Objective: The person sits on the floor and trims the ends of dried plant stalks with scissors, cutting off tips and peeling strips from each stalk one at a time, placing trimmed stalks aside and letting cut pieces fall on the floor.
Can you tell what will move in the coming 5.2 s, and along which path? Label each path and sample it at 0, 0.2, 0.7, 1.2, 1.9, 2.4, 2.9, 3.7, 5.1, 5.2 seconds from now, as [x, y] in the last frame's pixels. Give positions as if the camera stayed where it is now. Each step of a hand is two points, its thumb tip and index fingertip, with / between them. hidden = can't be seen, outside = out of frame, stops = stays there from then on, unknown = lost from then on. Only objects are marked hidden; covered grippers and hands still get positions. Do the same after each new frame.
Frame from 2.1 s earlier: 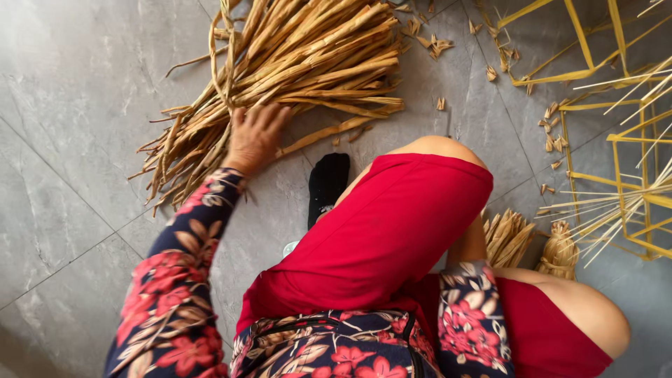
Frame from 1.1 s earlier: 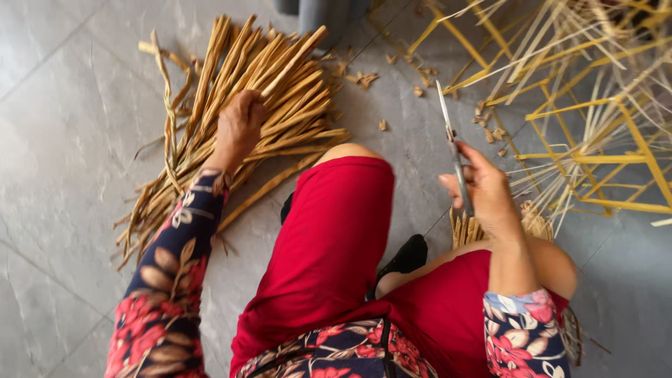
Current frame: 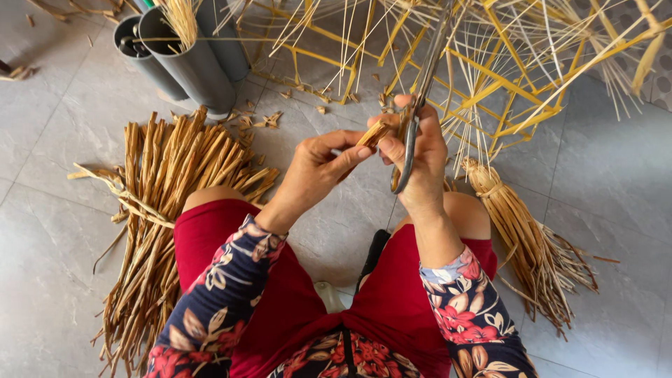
metal scissors: [416, 109] [404, 112] [354, 146] [364, 140] [350, 155] [353, 151] [351, 149] [397, 135] [354, 139] [356, 136]
single dried stalk: [370, 136] [313, 110] [208, 102] [302, 143] [332, 170] [339, 168] [338, 170] [196, 177] hidden hidden
small bunch of dried stalks: hidden hidden hidden hidden hidden hidden hidden hidden [204, 165] [199, 148]
left hand: [366, 147]/[374, 139] [306, 110]/[315, 99] [112, 72]/[127, 57] [276, 109]/[290, 104] [324, 134]/[326, 138] [330, 131]/[334, 135] [330, 129]/[334, 135] [126, 77]/[135, 77] [218, 157]/[208, 160] [217, 146]/[208, 147]
right hand: [383, 139]/[402, 102] [371, 144]/[387, 112] [342, 170]/[353, 140] [345, 169]/[364, 129] [332, 191]/[350, 142] [335, 187]/[355, 143] [334, 184]/[352, 145] [373, 158]/[383, 137] [337, 163]/[345, 141] [337, 160]/[345, 136]

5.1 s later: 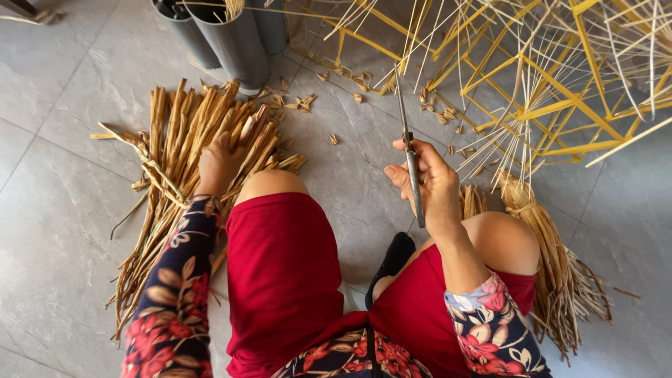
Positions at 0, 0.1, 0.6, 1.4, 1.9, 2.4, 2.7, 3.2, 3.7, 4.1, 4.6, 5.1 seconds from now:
metal scissors: [408, 145] [412, 143] [476, 132] [476, 155] [428, 161] [421, 160] [421, 158] [455, 147] [428, 151] [432, 146] [419, 160] [438, 158]
small bunch of dried stalks: [233, 145] [232, 128] [375, 156] [407, 168] [379, 147] [383, 149] [382, 150] [391, 157] [393, 164] [385, 157] [375, 154] [374, 154]
left hand: [249, 138]/[238, 139] [252, 128]/[241, 127] [381, 163]/[372, 150] [418, 181]/[420, 167] [393, 141]/[397, 129] [401, 139]/[406, 133] [400, 137]/[405, 132] [406, 149]/[415, 141] [414, 160]/[416, 147] [404, 150]/[424, 119] [406, 143]/[410, 132] [396, 136]/[401, 123]
right hand: [386, 169]/[397, 145] [387, 166]/[399, 141] [422, 153]/[451, 119] [426, 168]/[459, 134] [394, 195]/[429, 146] [387, 188]/[420, 145] [389, 183]/[416, 146] [409, 172]/[430, 146] [404, 169]/[430, 141] [401, 171]/[419, 146] [383, 179]/[402, 153] [404, 176]/[426, 144]

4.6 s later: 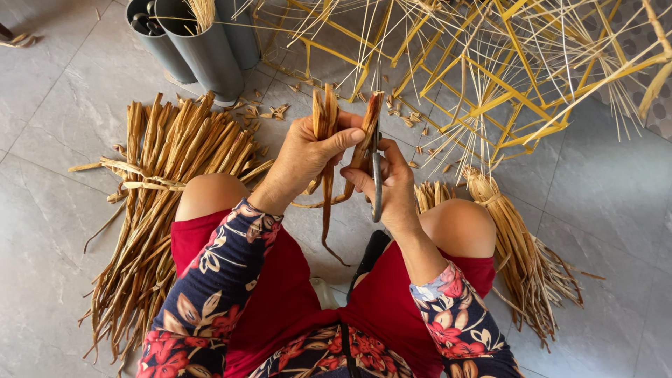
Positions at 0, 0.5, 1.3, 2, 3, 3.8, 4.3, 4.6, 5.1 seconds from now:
metal scissors: [376, 152] [390, 147] [385, 144] [375, 153] [376, 144] [671, 300] [500, 228] [448, 207] [471, 216]
small bunch of dried stalks: [334, 147] [332, 146] [336, 149] [337, 153] [348, 155] [509, 198] [454, 235] [436, 247] hidden
left hand: [359, 133]/[364, 125] [350, 128]/[355, 117] [357, 133]/[354, 127] [357, 134]/[353, 127] [367, 140]/[365, 102] [348, 171]/[357, 140] [326, 150]/[330, 119] [250, 116]/[250, 96] [223, 177]/[220, 171]
right hand: [344, 172]/[361, 147] [361, 164]/[379, 136] [354, 168]/[379, 131] [345, 172]/[370, 136] [348, 163]/[366, 134] outside unknown

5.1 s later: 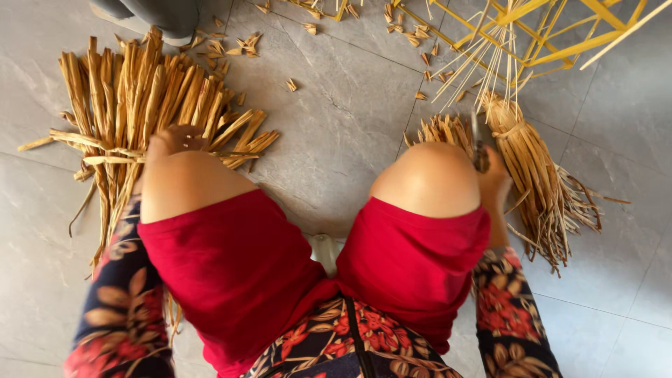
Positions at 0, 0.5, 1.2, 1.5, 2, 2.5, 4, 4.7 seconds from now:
metal scissors: [480, 147] [520, 170] [530, 158] [524, 102] [487, 46] [472, 52] [387, 82] [382, 91]
handful of thick dried stalks: hidden [200, 119] [149, 131] [14, 47] [359, 108] [365, 88] [334, 72] [330, 68]
left hand: [203, 135]/[200, 128] [208, 148]/[198, 141] [176, 132]/[162, 131] [59, 40]/outside [377, 111]/[388, 98] [399, 103]/[402, 95] [359, 59]/[363, 64] [353, 57]/[361, 51]
right hand: [465, 159]/[484, 142] [502, 183]/[520, 158] [504, 164]/[535, 130] [470, 133]/[503, 84] [417, 89]/[451, 35] [416, 81]/[448, 38] [352, 126]/[389, 69] [346, 121]/[376, 73]

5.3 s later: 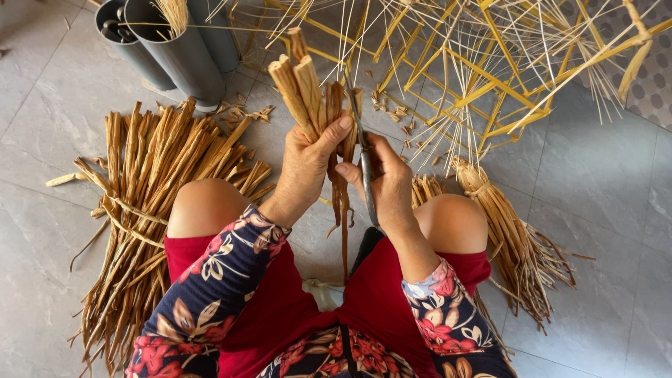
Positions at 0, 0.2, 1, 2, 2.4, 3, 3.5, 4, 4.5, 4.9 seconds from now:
metal scissors: [363, 145] [369, 144] [393, 131] [391, 136] [371, 140] [366, 145] [381, 137] [409, 132] [431, 119] [436, 120]
handful of thick dried stalks: [323, 126] [328, 130] [337, 135] [333, 139] [320, 129] [319, 130] [329, 137] [341, 147] [355, 156] [333, 145]
left hand: [343, 121]/[349, 120] [346, 127]/[354, 126] [354, 133]/[368, 124] [363, 142]/[359, 132] [348, 128]/[350, 121] [347, 127]/[349, 121] [351, 132]/[356, 123] [363, 142]/[365, 143] [367, 145]/[374, 159] [352, 125]/[352, 134]
right hand: [336, 165]/[356, 136] [343, 161]/[361, 136] [364, 148]/[382, 124] [363, 156]/[382, 130] [344, 166]/[371, 133] [337, 167]/[363, 139] [352, 156]/[368, 133] [368, 148]/[391, 126] [390, 142]/[406, 118] [400, 149]/[405, 122]

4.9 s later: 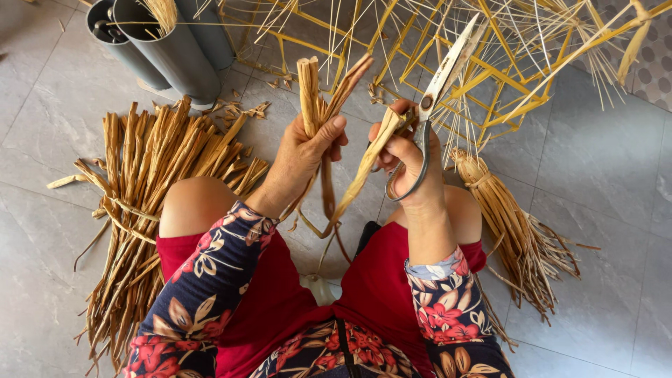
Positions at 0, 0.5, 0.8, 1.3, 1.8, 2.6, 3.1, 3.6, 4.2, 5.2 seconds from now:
metal scissors: [426, 107] [414, 119] [406, 119] [355, 134] [352, 134] [354, 136] [353, 136] [350, 141] [371, 123] [441, 107]
handful of thick dried stalks: [323, 136] [336, 147] [330, 143] [311, 127] [310, 125] [310, 125] [307, 125] [303, 120] [325, 134] [322, 139]
left hand: [341, 115]/[343, 125] [362, 151]/[362, 144] [351, 134]/[356, 132] [330, 116]/[334, 110] [331, 114]/[334, 113] [329, 113]/[332, 110] [325, 113]/[331, 109] [321, 110]/[327, 105] [342, 128]/[352, 120] [338, 118]/[341, 132]
right hand: [390, 138]/[395, 110] [375, 131]/[392, 107] [365, 140]/[385, 105] [327, 164]/[356, 121] [325, 159]/[345, 125] [327, 158]/[346, 134] [326, 160]/[346, 133] [327, 164]/[345, 139] [345, 142]/[356, 120] [398, 140]/[406, 106]

